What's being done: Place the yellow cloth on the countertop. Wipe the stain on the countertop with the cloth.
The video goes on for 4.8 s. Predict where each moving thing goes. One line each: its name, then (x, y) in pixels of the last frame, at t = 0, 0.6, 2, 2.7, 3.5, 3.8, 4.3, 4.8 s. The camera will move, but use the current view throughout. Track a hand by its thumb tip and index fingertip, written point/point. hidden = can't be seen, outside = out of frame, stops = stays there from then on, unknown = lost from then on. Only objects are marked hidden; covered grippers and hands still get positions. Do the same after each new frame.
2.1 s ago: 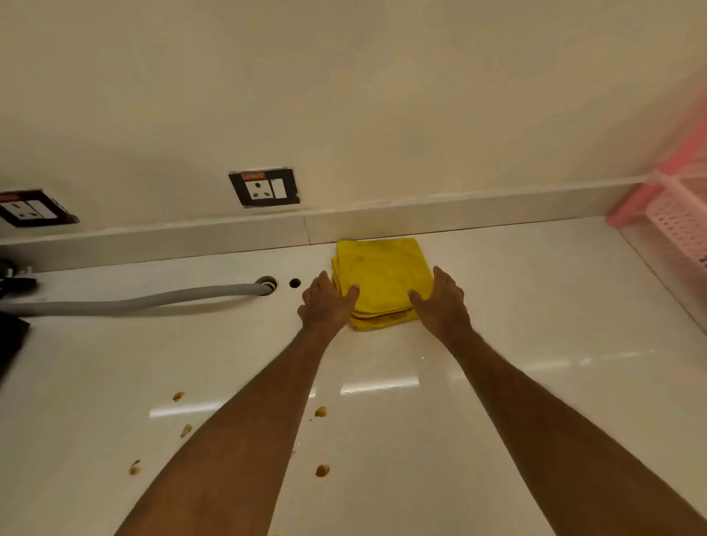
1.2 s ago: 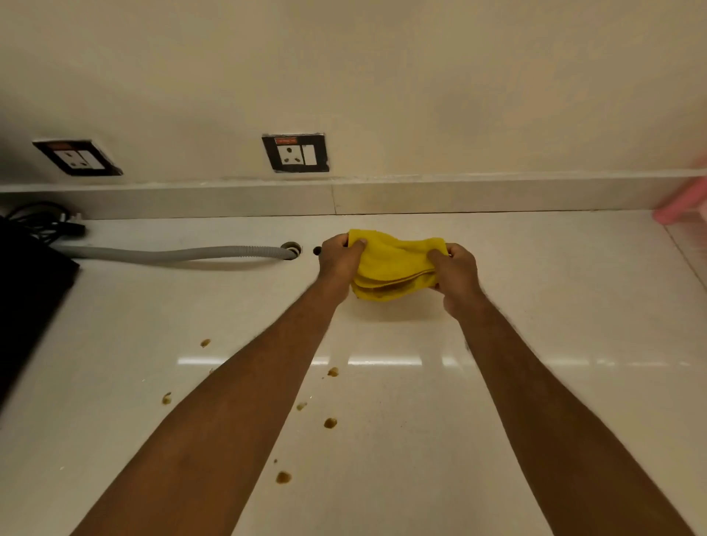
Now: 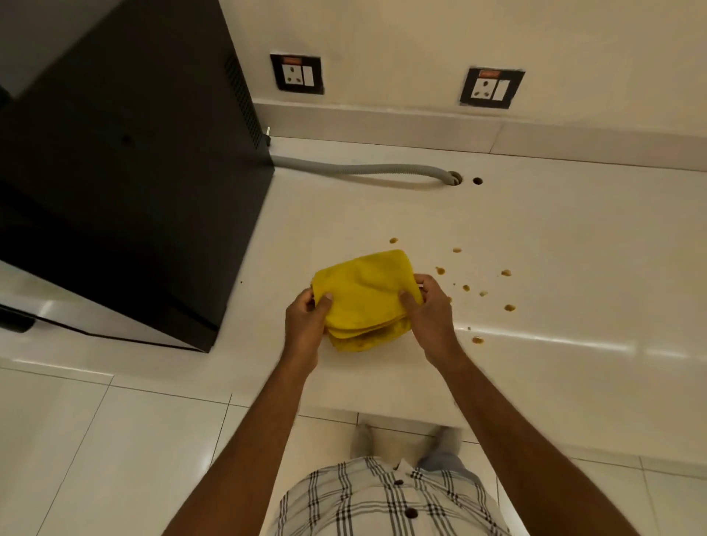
yellow cloth: (367, 298) (367, 324) (394, 262) (390, 285) (401, 272) (414, 224) (404, 342) (530, 332)
left hand: (332, 300)/(329, 294) (341, 332)/(325, 321) (328, 301)/(313, 281) stops
right hand: (407, 297)/(408, 286) (387, 323)/(402, 297) (360, 257)/(372, 235) (349, 283)/(367, 253) (368, 268)/(378, 246) (385, 217)/(395, 203) (371, 338)/(380, 306) (497, 316)/(509, 296)

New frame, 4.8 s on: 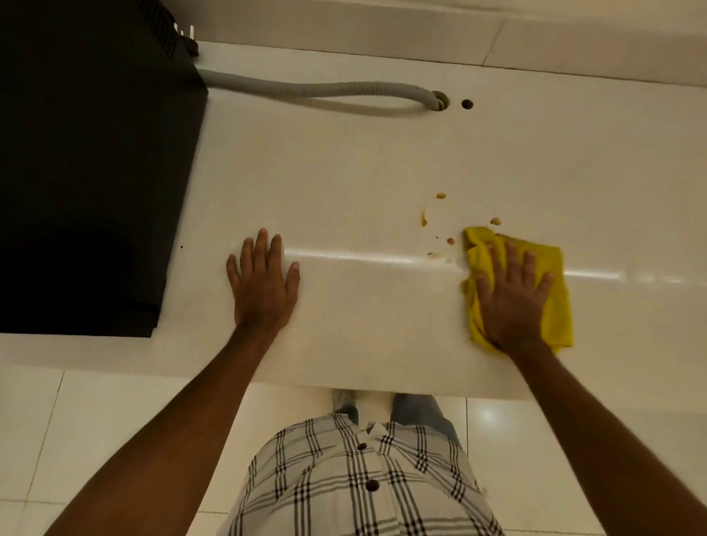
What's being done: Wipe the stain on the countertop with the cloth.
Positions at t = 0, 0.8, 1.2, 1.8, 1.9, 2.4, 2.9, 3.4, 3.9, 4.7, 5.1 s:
yellow cloth: (518, 290) (448, 311) (474, 194) (447, 323) (499, 299) (340, 248) (451, 183) (467, 268) (470, 329) (465, 185) (339, 239)
right hand: (484, 273)/(498, 248) (419, 297)/(430, 263) (429, 180)/(452, 164) (416, 310)/(431, 276) (463, 284)/(482, 259) (300, 240)/(311, 211) (418, 171)/(433, 152) (424, 249)/(450, 231) (431, 316)/(450, 285) (430, 170)/(452, 154) (299, 251)/(303, 218)

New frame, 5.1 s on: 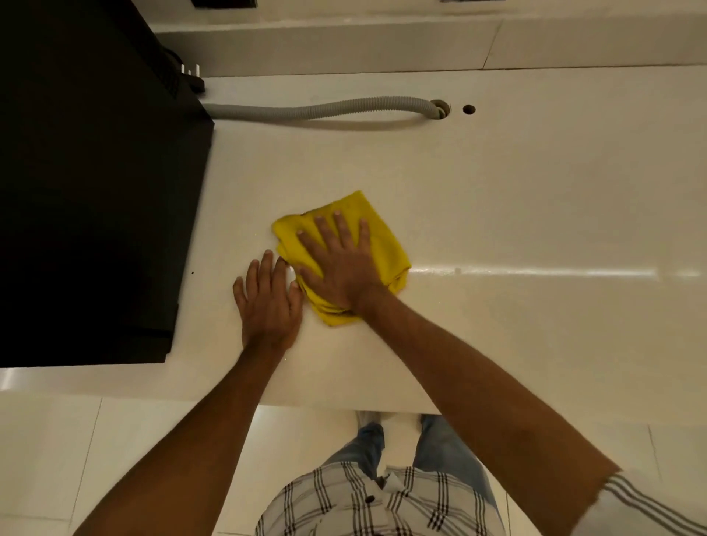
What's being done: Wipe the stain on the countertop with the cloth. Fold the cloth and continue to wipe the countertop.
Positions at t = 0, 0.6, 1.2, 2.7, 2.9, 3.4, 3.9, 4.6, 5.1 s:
yellow cloth: (344, 255) (378, 342) (384, 342) (479, 308) (564, 330) (616, 335) (637, 237) (635, 302) (544, 333)
left hand: (291, 284)/(277, 264) (296, 290)/(283, 275) (350, 308)/(338, 308) (458, 266)/(456, 261) (532, 280)/(530, 271) (566, 284)/(556, 259) (518, 270)/(501, 239) (521, 267)/(502, 241) (518, 284)/(490, 269)
right hand: (303, 271)/(307, 237) (372, 322)/(390, 289) (418, 326)/(432, 302) (541, 304)/(550, 306) (655, 313)/(670, 314) (585, 310)/(626, 296) (605, 214)/(639, 203) (598, 283)/(628, 265) (570, 307)/(604, 293)

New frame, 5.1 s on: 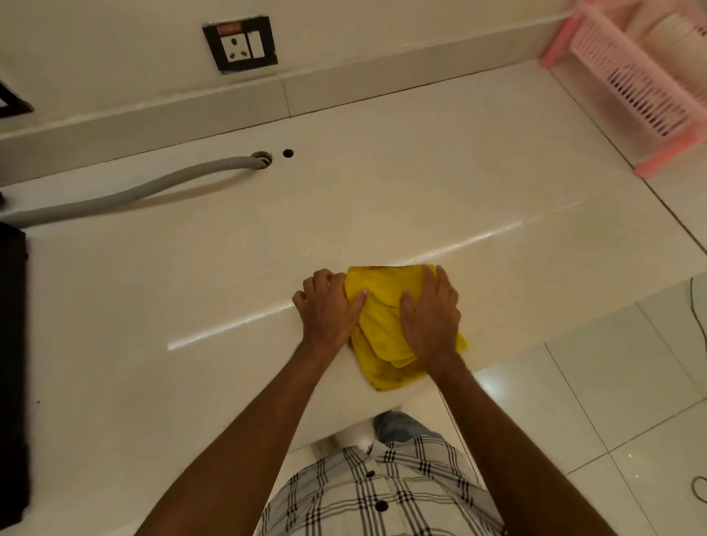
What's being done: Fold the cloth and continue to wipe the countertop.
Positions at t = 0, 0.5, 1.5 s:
yellow cloth: (398, 323) (401, 321) (377, 133)
left hand: (363, 291)/(342, 285) (361, 280)/(356, 291) (344, 112)/(340, 120)
right hand: (407, 295)/(429, 274) (419, 286)/(422, 285) (398, 104)/(403, 106)

